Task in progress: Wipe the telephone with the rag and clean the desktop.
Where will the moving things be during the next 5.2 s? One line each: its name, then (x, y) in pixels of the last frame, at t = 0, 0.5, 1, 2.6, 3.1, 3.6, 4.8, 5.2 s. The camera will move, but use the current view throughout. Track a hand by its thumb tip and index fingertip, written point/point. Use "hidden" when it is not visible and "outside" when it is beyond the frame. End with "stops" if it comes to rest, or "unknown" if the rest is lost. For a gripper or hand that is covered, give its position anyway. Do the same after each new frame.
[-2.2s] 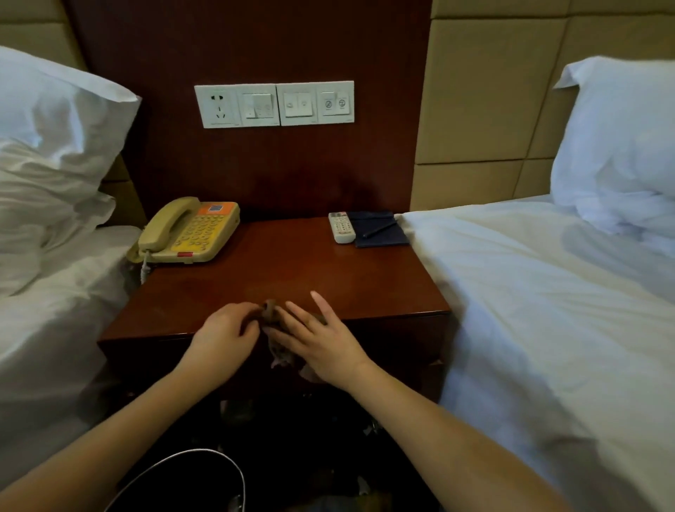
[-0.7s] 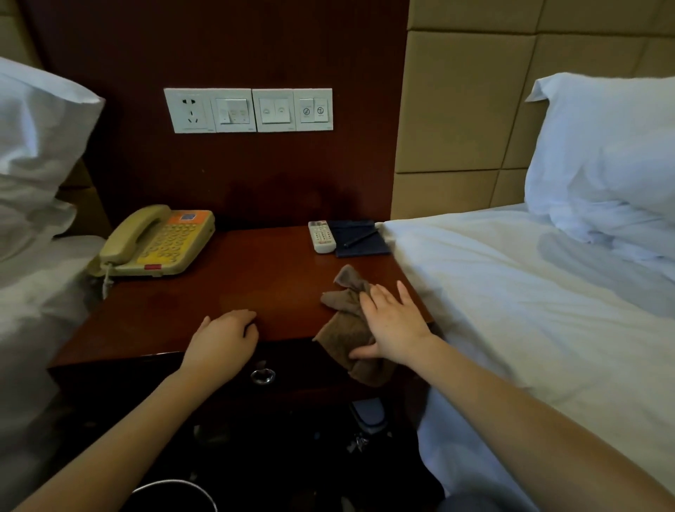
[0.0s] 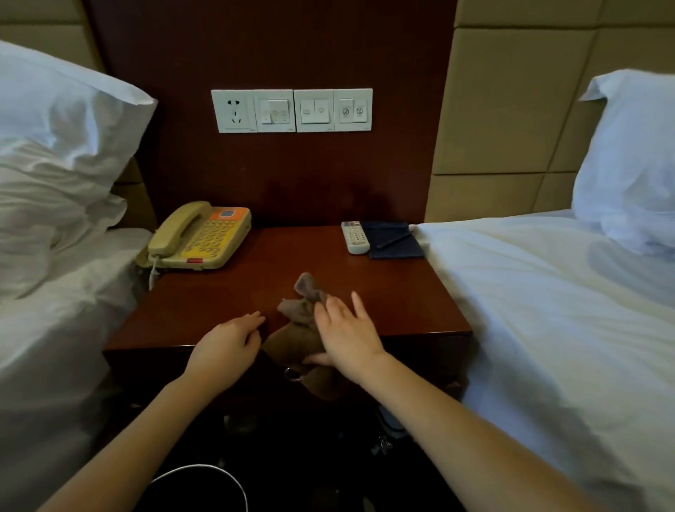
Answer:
brown rag: (302, 340) (372, 320) (415, 278) hidden hidden (441, 380) (330, 418) (310, 419)
left hand: (260, 325)/(267, 304) (410, 324)/(378, 288) (436, 278)/(423, 257) unknown
right hand: (303, 355)/(315, 295) (415, 307)/(413, 274) (439, 270)/(428, 266) (458, 255)/(445, 254) (431, 263)/(419, 262) (398, 301)/(388, 295) (312, 305)/(324, 305) (314, 317)/(321, 309)

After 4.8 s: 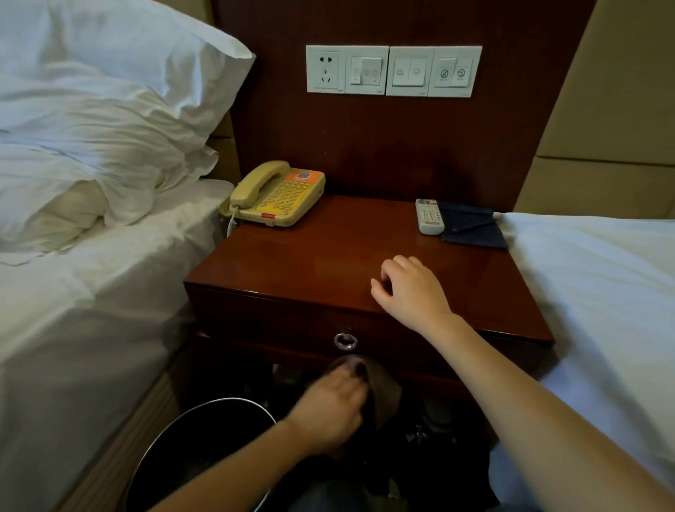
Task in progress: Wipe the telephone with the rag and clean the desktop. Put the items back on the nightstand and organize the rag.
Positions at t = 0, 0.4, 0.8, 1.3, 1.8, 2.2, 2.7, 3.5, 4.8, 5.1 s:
brown rag: (371, 393) (353, 388) (334, 384) (310, 378) (224, 359) (237, 269) (377, 275) (374, 243) (463, 259) (463, 259)
right hand: (372, 278)/(384, 281) (372, 290)/(381, 284) (366, 291)/(377, 280) (360, 284)/(369, 275) (367, 287)/(379, 285) (365, 287)/(377, 282) (417, 248)/(411, 259) (371, 242)/(362, 247) (290, 200)/(311, 196) (305, 203)/(322, 196)

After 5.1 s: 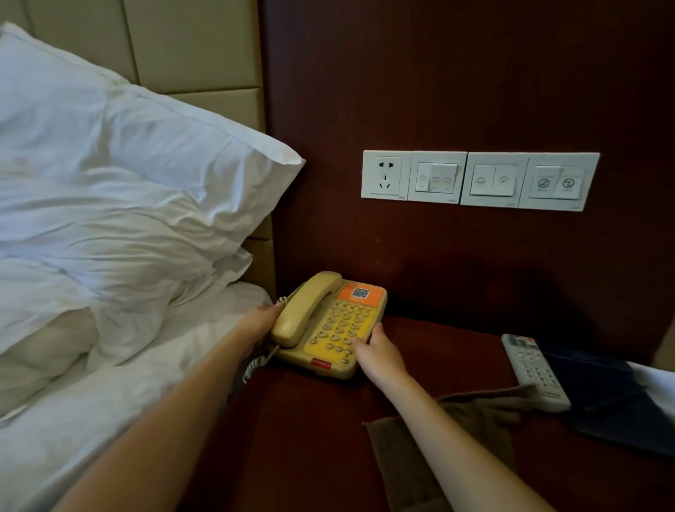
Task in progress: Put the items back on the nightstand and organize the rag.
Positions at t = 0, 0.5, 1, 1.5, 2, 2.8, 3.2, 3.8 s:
yellow telephone: (329, 325) (338, 328) (350, 332) stops
white remote control: (535, 372) (535, 372) (535, 372) (535, 372) (535, 363) (535, 360) (468, 333) (337, 280)
dark blue notepad with pen: (612, 401) (612, 401) (612, 401) (612, 401) (598, 392) (600, 384) (506, 360) (424, 350)
left hand: (281, 299)/(280, 313) (292, 308)/(287, 324) (314, 265)/(324, 277) (545, 381)/(527, 376) (570, 387)/(514, 354) (555, 385)/(508, 350) (474, 355)/(440, 318) (348, 292)/(317, 274)
right hand: (351, 333)/(373, 319) (370, 338)/(391, 321) (396, 371)/(399, 365) (561, 459)/(575, 470) (635, 411)/(654, 420) (615, 381)/(623, 391) (511, 363)/(507, 364) (434, 358)/(436, 355)

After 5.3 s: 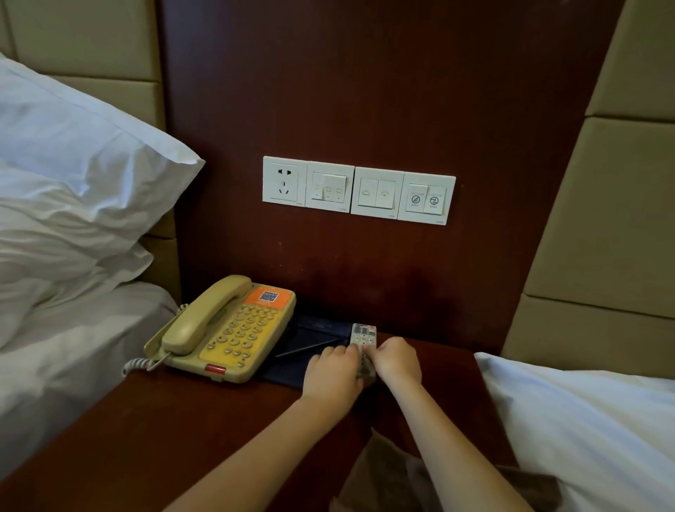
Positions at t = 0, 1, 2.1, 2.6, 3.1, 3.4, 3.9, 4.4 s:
brown rag: (411, 486) outside (500, 501) outside outside outside outside outside
left hand: (363, 371)/(357, 343) (424, 458)/(403, 423) (365, 301)/(360, 306) (326, 486)/(328, 478) (345, 489)/(330, 446) (399, 451)/(389, 450) (478, 453)/(429, 428) outside/(442, 501)
right hand: (364, 342)/(374, 358) (433, 441)/(445, 441) (561, 339)/(546, 339) (507, 464)/(499, 463) (493, 479)/(489, 449) (486, 462)/(493, 467) (489, 466)/(474, 448) outside

